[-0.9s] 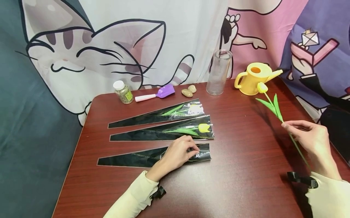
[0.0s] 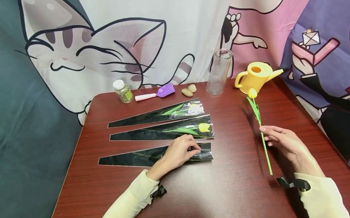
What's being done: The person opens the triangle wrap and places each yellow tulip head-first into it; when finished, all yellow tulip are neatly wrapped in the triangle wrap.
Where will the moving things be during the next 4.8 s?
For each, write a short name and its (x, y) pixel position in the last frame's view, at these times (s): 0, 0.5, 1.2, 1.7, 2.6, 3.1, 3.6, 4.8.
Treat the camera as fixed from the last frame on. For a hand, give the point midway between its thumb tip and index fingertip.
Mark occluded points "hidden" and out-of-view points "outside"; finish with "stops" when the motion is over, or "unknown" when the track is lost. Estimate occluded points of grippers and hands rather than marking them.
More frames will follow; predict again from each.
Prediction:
yellow tulip: (260, 126) (255, 127) (257, 130) (235, 140) (222, 146) (216, 149) stops
left hand: (201, 152) (201, 150) (201, 147) (204, 145) stops
right hand: (263, 130) (254, 133) (250, 134) (231, 142) (219, 149) (218, 152) (244, 137) (249, 146)

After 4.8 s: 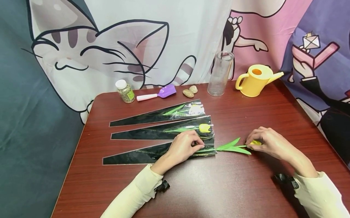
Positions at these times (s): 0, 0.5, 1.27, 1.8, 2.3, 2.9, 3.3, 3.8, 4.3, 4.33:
yellow tulip: (216, 150) (216, 149) (207, 149) (196, 152) (191, 153) (190, 153) stops
right hand: (249, 147) (248, 147) (239, 147) (225, 149) (221, 150) (220, 150) (226, 145) (233, 146) stops

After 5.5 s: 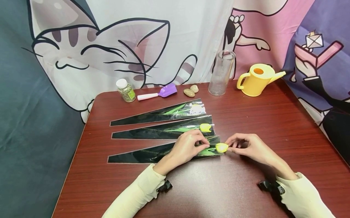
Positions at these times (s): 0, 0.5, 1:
yellow tulip: (184, 153) (174, 154) (174, 152)
right hand: (229, 148) (220, 151) (223, 150)

